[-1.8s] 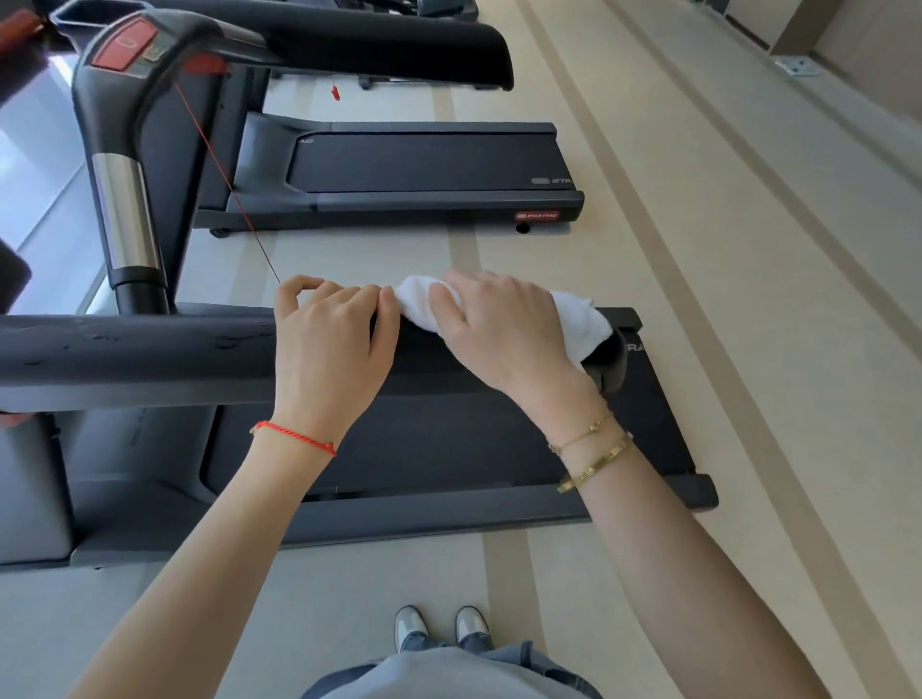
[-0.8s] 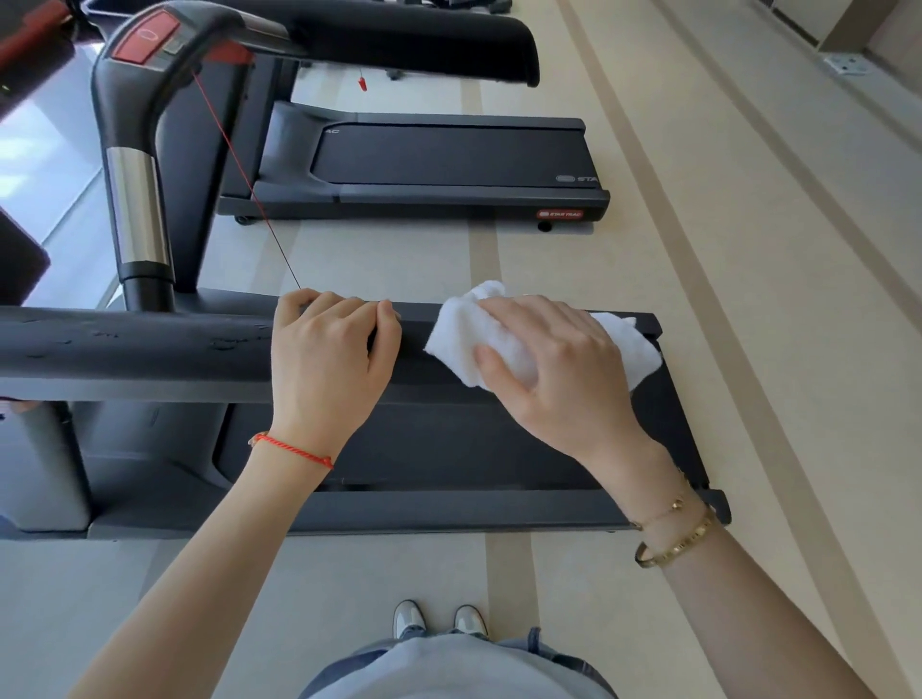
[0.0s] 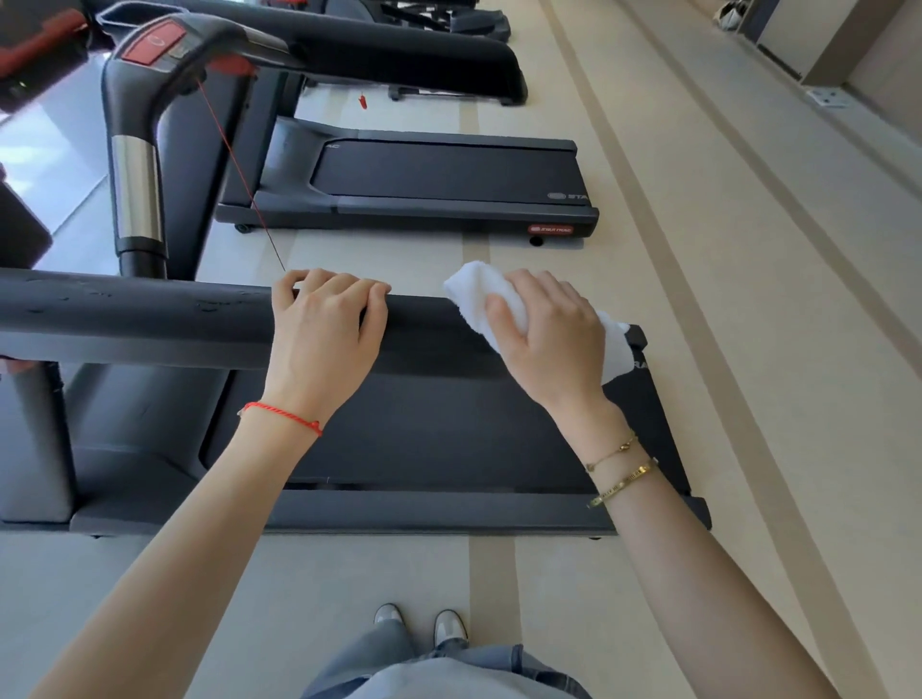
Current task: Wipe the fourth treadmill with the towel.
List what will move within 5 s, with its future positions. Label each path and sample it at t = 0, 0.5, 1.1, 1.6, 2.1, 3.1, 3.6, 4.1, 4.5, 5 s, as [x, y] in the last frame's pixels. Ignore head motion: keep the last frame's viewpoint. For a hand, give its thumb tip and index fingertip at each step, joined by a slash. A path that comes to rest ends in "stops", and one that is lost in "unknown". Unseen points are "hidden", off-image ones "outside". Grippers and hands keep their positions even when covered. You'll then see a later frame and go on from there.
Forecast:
white towel: [536, 323] [392, 308] [157, 294] [18, 284] [55, 288] [76, 283] [96, 284] [242, 297] [343, 307] [471, 304]
left hand: [366, 285]/[377, 301] [235, 290]/[244, 265] outside outside outside outside outside [113, 229]/[114, 274] [206, 237]/[193, 285] [344, 248]/[324, 303]
right hand: [503, 295]/[508, 297] [332, 285]/[356, 291] [72, 266]/[120, 264] outside outside/[40, 266] [2, 250]/[71, 265] [27, 250]/[90, 280] [179, 235]/[231, 297] [293, 257]/[334, 302] [426, 270]/[456, 314]

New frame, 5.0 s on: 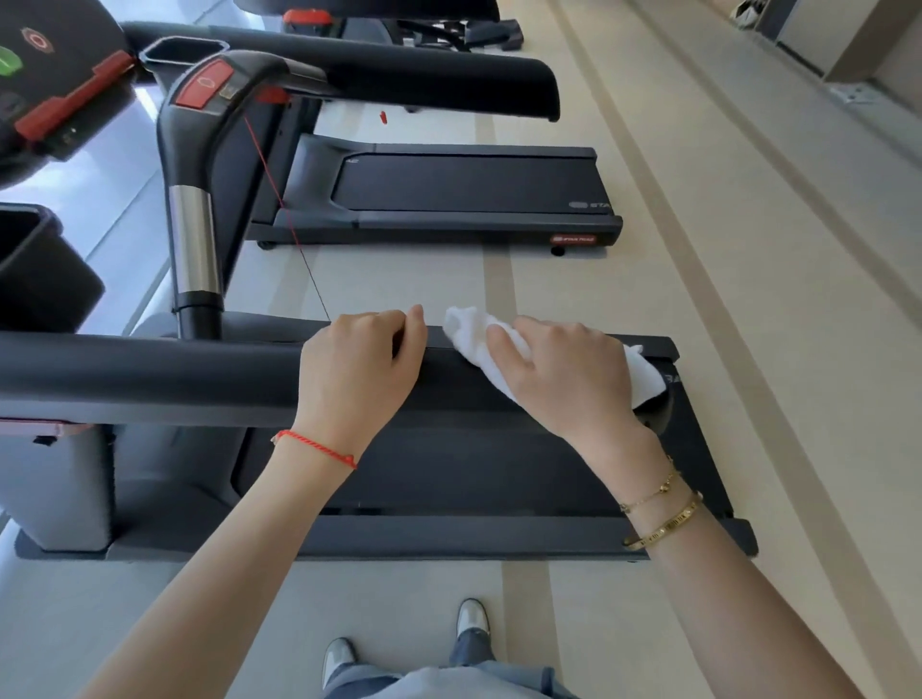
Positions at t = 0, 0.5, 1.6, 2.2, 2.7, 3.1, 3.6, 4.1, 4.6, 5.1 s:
white towel: [550, 360] [641, 386] [588, 372] [598, 371] [571, 371] [332, 368] [190, 364] [156, 363] [204, 370] [170, 366]
left hand: [413, 305]/[390, 361] [451, 321]/[433, 380] [442, 320]/[432, 380] [444, 327]/[432, 382] [318, 327]/[324, 365] [128, 344]/[163, 335] outside/[46, 329] outside/[43, 334] outside/[44, 330] outside
right hand: [501, 326]/[531, 370] [646, 336]/[645, 379] [537, 319]/[567, 361] [553, 355]/[564, 354] [518, 347]/[537, 355] [264, 352]/[307, 337] [125, 380]/[171, 323] [91, 376]/[138, 322] [142, 367]/[186, 323] [96, 356]/[143, 316]

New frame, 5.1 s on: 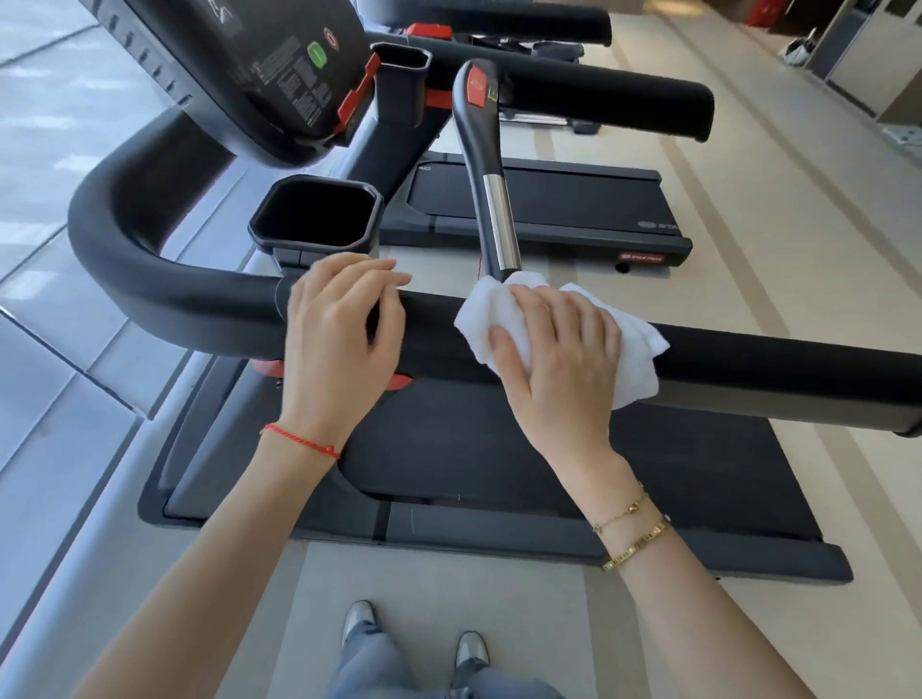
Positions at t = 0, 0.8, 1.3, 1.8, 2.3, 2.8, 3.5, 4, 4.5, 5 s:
white towel: [559, 337] [372, 305] [337, 302] [455, 318] [539, 328] [651, 344] [704, 336] [698, 346] [809, 362] [907, 362]
left hand: [383, 282]/[402, 280] [203, 244]/[199, 288] [211, 261]/[222, 283] [339, 268]/[361, 272] [431, 273]/[445, 281] [528, 292]/[538, 299] [565, 298]/[574, 308] [585, 302]/[588, 312] [691, 314]/[694, 322] [766, 325]/[755, 335]
right hand: [505, 322]/[520, 292] [325, 282]/[357, 269] [285, 280]/[321, 267] [406, 302]/[438, 278] [496, 318]/[516, 290] [611, 331]/[621, 307] [659, 295]/[685, 339] [664, 319]/[664, 336] [779, 339]/[765, 333] [897, 334]/[913, 372]

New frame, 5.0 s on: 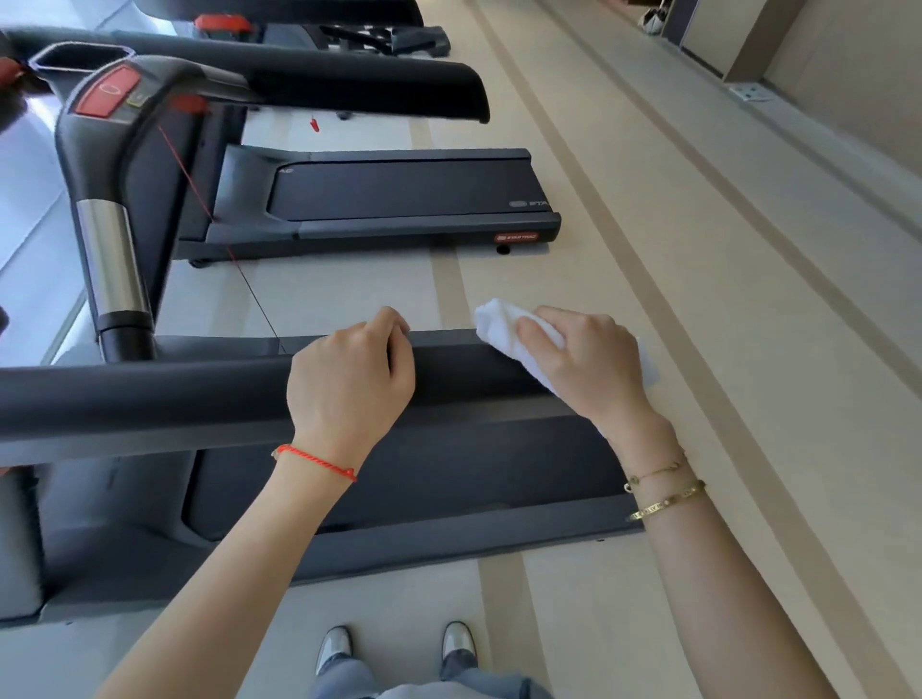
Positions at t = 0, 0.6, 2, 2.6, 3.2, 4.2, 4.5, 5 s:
white towel: [542, 346] [523, 366] [259, 382] outside outside outside outside outside
left hand: [383, 331]/[396, 340] [378, 337]/[387, 351] [50, 380]/[77, 353] outside outside outside outside outside
right hand: [526, 318]/[552, 355] [477, 323]/[506, 357] [147, 386]/[201, 342] outside outside outside outside outside

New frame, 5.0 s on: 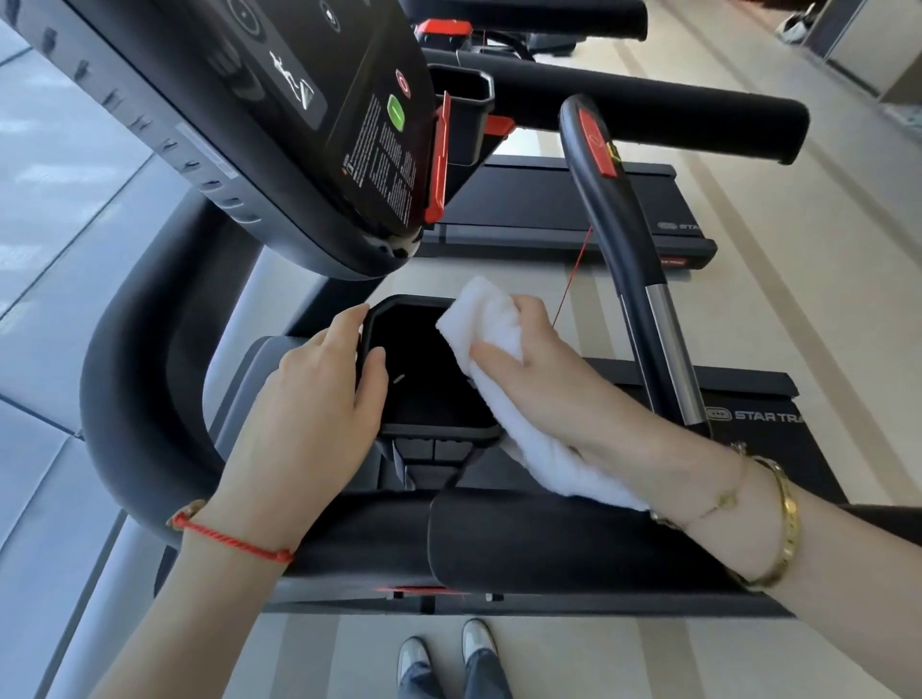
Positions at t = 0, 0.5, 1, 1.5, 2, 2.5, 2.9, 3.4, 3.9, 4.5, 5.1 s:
white towel: [521, 396] [513, 386] [509, 387] [517, 363] [497, 359] [507, 367] [514, 390] [486, 360] [516, 393] [502, 392] [517, 378]
right hand: [479, 339]/[492, 295] [474, 334]/[489, 293] [478, 344]/[488, 330] [449, 321]/[452, 314] [425, 321]/[442, 306] [434, 314]/[440, 292] [462, 329]/[471, 296] [416, 310]/[428, 296] [467, 335]/[488, 297] [475, 345]/[503, 310] [466, 319]/[465, 334]

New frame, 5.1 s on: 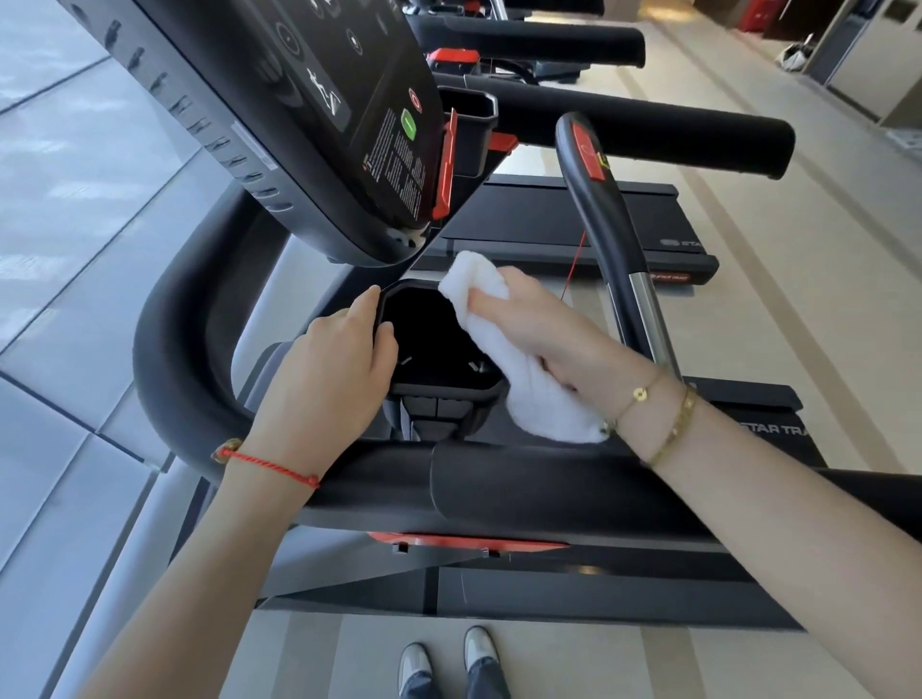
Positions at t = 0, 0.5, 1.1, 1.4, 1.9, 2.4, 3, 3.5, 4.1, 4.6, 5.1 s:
white towel: [513, 353] [501, 364] [455, 318] [507, 360] [504, 360] [506, 359] [503, 361] [499, 336] [503, 339] [504, 351] [484, 343]
left hand: [381, 314]/[377, 275] [386, 313]/[381, 274] [380, 319]/[375, 327] [385, 316]/[380, 277] [386, 313]/[380, 273] [388, 313]/[380, 274] [386, 312]/[378, 271] [380, 327]/[379, 288] [375, 337]/[375, 308] [373, 338]/[373, 308] [379, 317]/[383, 286]
right hand: [468, 300]/[467, 315] [475, 304]/[489, 305] [403, 294]/[411, 274] [463, 308]/[480, 281] [470, 307]/[482, 299] [472, 311]/[466, 304] [469, 316]/[480, 315] [447, 301]/[442, 283] [444, 303]/[447, 284] [452, 302]/[459, 288] [481, 324]/[487, 279]

